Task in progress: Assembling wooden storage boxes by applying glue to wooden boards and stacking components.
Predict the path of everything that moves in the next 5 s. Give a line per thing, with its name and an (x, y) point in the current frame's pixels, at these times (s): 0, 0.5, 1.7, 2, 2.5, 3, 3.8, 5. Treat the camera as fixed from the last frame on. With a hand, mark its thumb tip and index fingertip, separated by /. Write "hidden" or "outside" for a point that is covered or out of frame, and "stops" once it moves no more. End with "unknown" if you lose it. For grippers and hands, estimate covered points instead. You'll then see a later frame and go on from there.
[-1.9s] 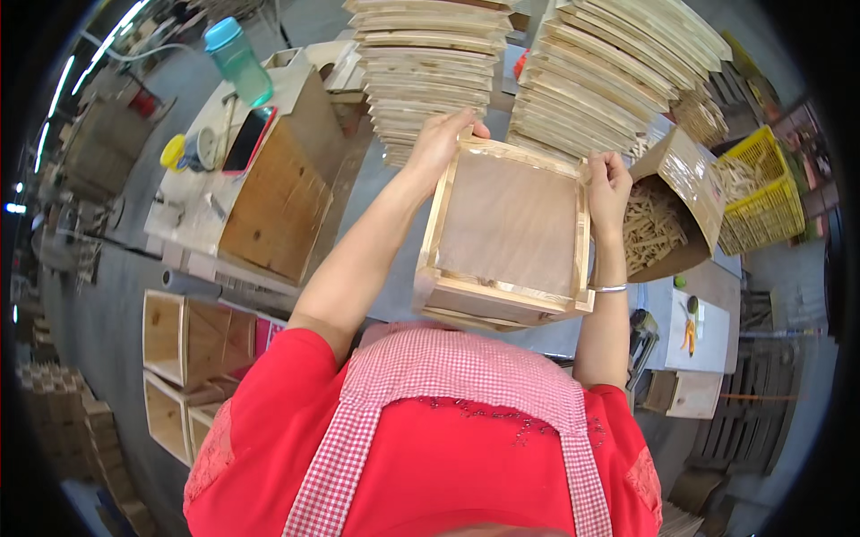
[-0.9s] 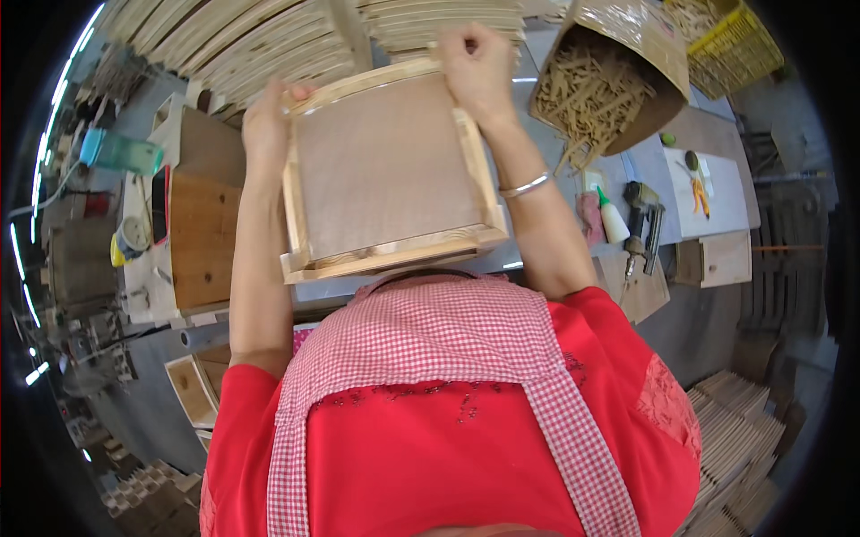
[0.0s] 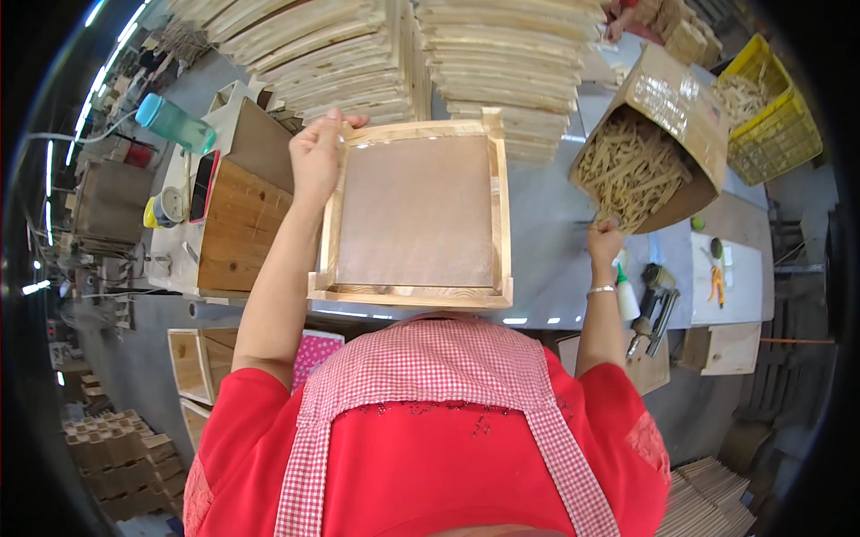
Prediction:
tapered wooden box: (414, 212) (437, 202) (437, 202) (437, 202) (432, 209) (421, 189) (408, 195) (420, 224)
tan rubber band: (605, 222) (394, 259) (412, 298) (412, 289) (412, 289) (404, 249) (402, 254) (390, 262)
left hand: (336, 112)/(357, 124) (387, 249)/(390, 237) (336, 305)/(309, 296) (333, 290)/(332, 255) (323, 196)/(329, 170) (331, 159)/(341, 140) (307, 158)/(318, 145) (316, 149)/(347, 114)
right hand: (592, 225)/(597, 229) (413, 286)/(416, 279) (519, 293)/(556, 297) (521, 286)/(538, 229) (518, 178)/(516, 159) (494, 142)/(489, 119) (535, 160)/(517, 159) (514, 169)/(512, 148)

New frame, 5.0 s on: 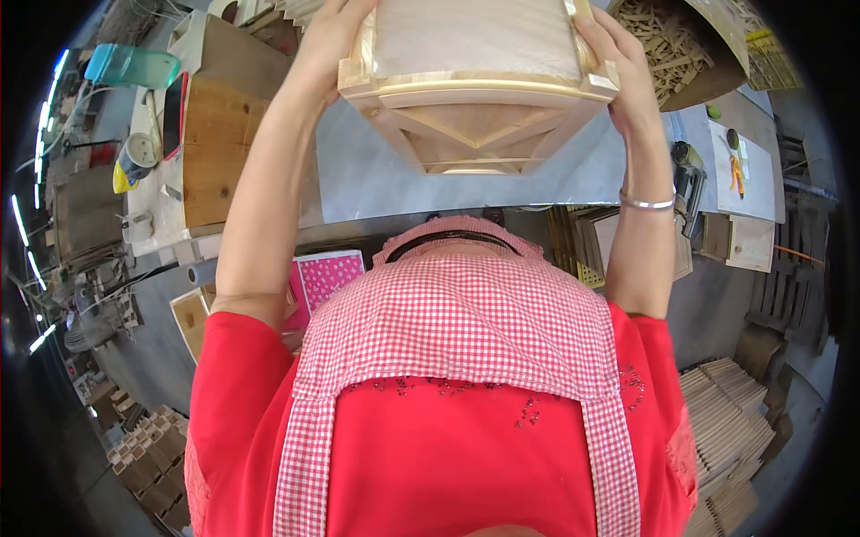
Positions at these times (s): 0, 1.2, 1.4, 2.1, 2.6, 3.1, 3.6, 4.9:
tapered wooden box: (477, 74) (413, 63) (443, 74) (554, 78) (552, 41) (553, 60) (463, 30) (494, 32)
tan rubber band: (477, 94) (427, 126) (445, 139) (441, 299) hidden hidden hidden hidden
tan rubber band: hidden hidden hidden hidden (549, 132) (616, 139) (529, 125) (456, 16)
left hand: outside (371, 109)/(386, 108) (396, 108)/(416, 107) outside (378, 55)/(444, 57) (440, 97)/(449, 81) (375, 51)/(401, 64) outside
right hand: (592, 13)/outside (513, 86)/(505, 97) (536, 99)/(510, 111) (729, 157)/(673, 89) (674, 153)/(658, 118) (679, 166)/(663, 145) (592, 129)/(592, 79) (481, 126)/(456, 99)

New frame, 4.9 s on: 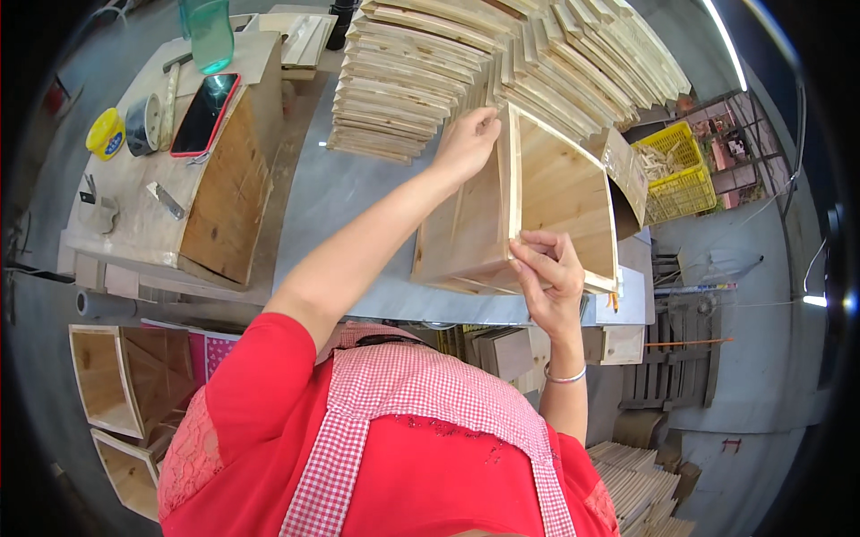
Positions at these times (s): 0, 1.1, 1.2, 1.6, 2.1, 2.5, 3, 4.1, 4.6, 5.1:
tapered wooden box: (524, 201) (538, 203) (541, 206) (550, 214) (532, 210) (556, 221) (570, 218) (542, 206) (517, 211) (521, 212)
tan rubber band: (505, 181) (498, 172) (501, 174) (494, 178) (546, 271) (582, 282) (608, 254) (599, 226) (503, 256) (521, 241)
left hand: (496, 126)/(493, 122) (496, 101)/(491, 103) (499, 103)/(493, 106) (509, 107)/(499, 113) (599, 270)/(615, 247) (581, 286)/(605, 275) (585, 283)/(608, 275) (589, 288)/(607, 276) (455, 266)/(434, 215) (454, 268)/(447, 240)
right hand: (518, 263)/(514, 244) (514, 263)/(514, 245) (515, 263)/(515, 245) (510, 270)/(513, 250) (616, 280)/(593, 275) (593, 254)/(582, 259) (603, 274)/(595, 285) (600, 185)/(592, 161) (541, 280)/(532, 265) (519, 278)/(525, 270)

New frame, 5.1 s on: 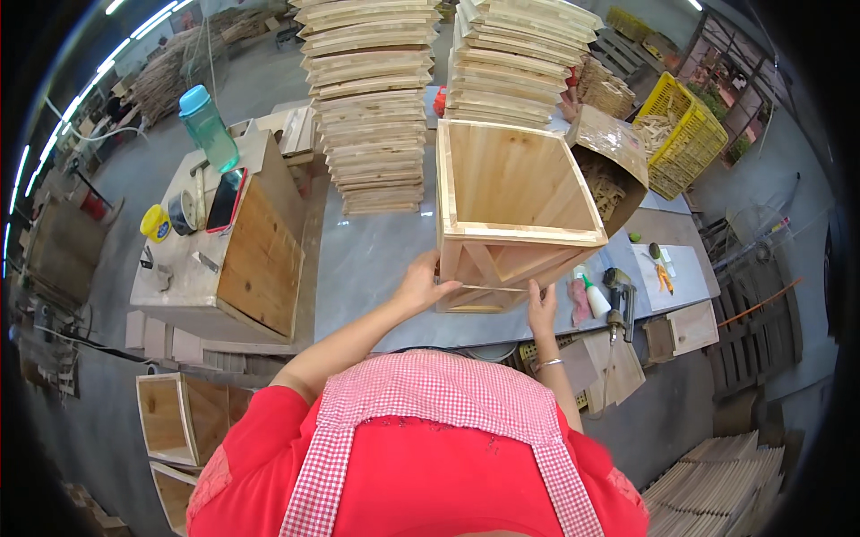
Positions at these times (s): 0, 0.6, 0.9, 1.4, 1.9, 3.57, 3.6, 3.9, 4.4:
tapered wooden box: (511, 215) (566, 273) (655, 246) (673, 162) (648, 127) (637, 126) stops
tan rubber band: (492, 289) (576, 300) (675, 267) (695, 150) (670, 111) (658, 105) (657, 104) (660, 98) (648, 94)
left hand: (457, 283)/(446, 259) (546, 291)/(523, 278) (654, 245)/(627, 238) (674, 127)/(658, 136) (645, 90)/(635, 101) (632, 81)/(625, 91) stops
right hand: (535, 280)/(541, 272) (625, 274)/(621, 288) (717, 242)/(709, 260) (725, 135)/(729, 158) (688, 97)/(698, 118) (671, 59)/(675, 84) (670, 59)/(674, 82) (671, 61)/(675, 85) (604, 32)/(594, 28)

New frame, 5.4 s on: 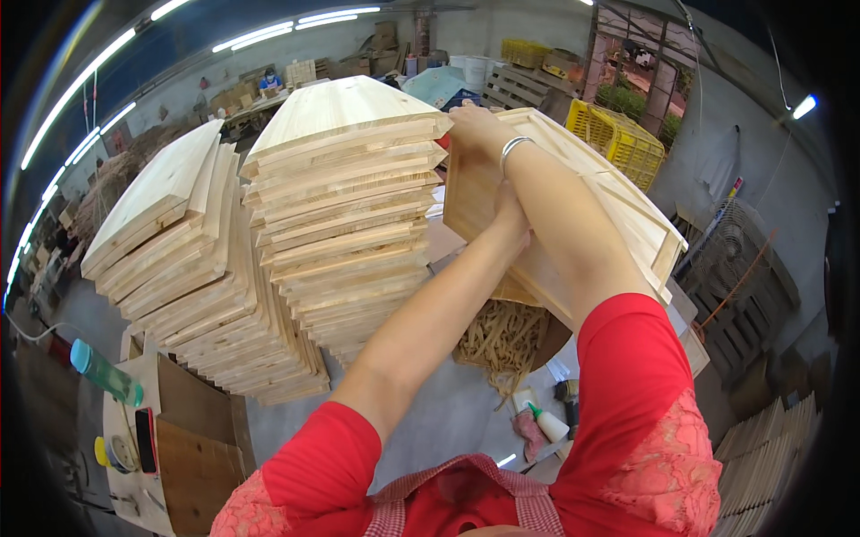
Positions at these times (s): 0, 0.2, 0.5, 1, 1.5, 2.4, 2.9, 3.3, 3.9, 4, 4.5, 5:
tapered wooden box: (564, 222) (564, 228) (561, 225) (559, 220) (559, 218) (560, 223) (578, 219) (629, 333) (620, 387) (601, 391) (466, 438) (378, 425)
tan rubber band: hidden hidden hidden hidden hidden (573, 171) (604, 181) (666, 351) (640, 419) (624, 425) (513, 476) (414, 498)
tan rubber band: hidden hidden hidden hidden hidden hidden hidden hidden (609, 265) (581, 269) (414, 356) (410, 464)
left hand: (532, 175)/(545, 177) (528, 173)/(541, 177) (539, 175)/(536, 177) (533, 183)/(528, 193) (528, 183)/(527, 199) (537, 172)/(529, 188) (560, 181)/(547, 191) (623, 362)/(597, 359) (590, 451)/(570, 421) (573, 456)/(544, 423) (455, 507)/(428, 487) (374, 518)/(361, 511)
right hand: (457, 140)/(449, 131) (457, 150)/(450, 139) (439, 110)/(456, 108) (443, 108)/(465, 111) (456, 99)/(480, 104) (608, 175)/(618, 184) (648, 186)/(654, 195) (703, 352)/(697, 350) (687, 399)/(690, 389) (672, 406)/(677, 396) (563, 442)/(570, 424) (452, 474)/(458, 465)

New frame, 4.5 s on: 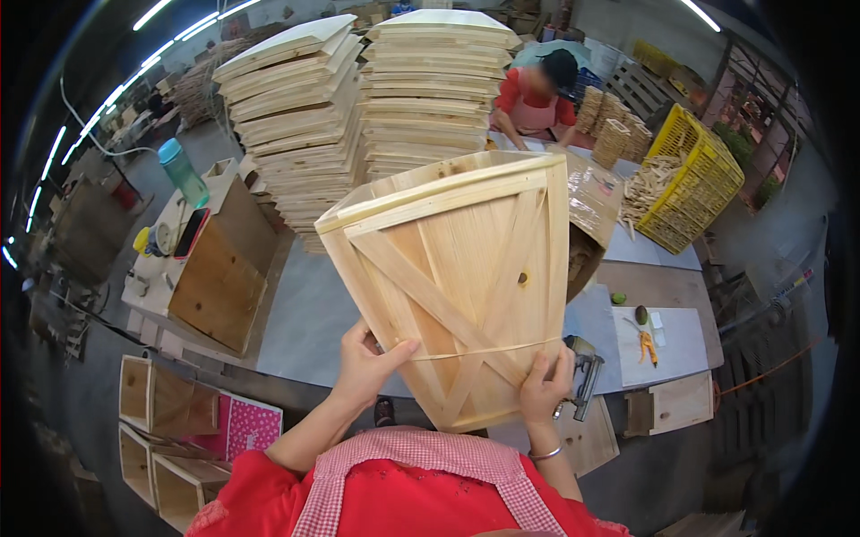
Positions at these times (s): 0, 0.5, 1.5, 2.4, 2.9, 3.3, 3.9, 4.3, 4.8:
tapered wooden box: (457, 289) (394, 275) (373, 283) (532, 357) (579, 462) (580, 478) (573, 457) stops
tan rubber band: (481, 352) (390, 359) hidden (538, 465) outside outside outside outside outside
tan rubber band: (443, 192) (403, 324) (374, 359) (538, 361) (583, 477) (576, 496) (569, 476) (572, 474) (576, 474)
left hand: (414, 342)/(403, 315) (345, 353)/(338, 342) (276, 293)/(297, 292) (430, 384)/(444, 383) (650, 349)/(677, 337) (660, 366)/(687, 366) (652, 338)/(674, 346) (661, 336)/(679, 348) (659, 340)/(672, 356)
right hand: (543, 355)/(557, 341) (435, 359)/(444, 354) (464, 273)/(451, 279) (632, 400)/(636, 407) outside unknown

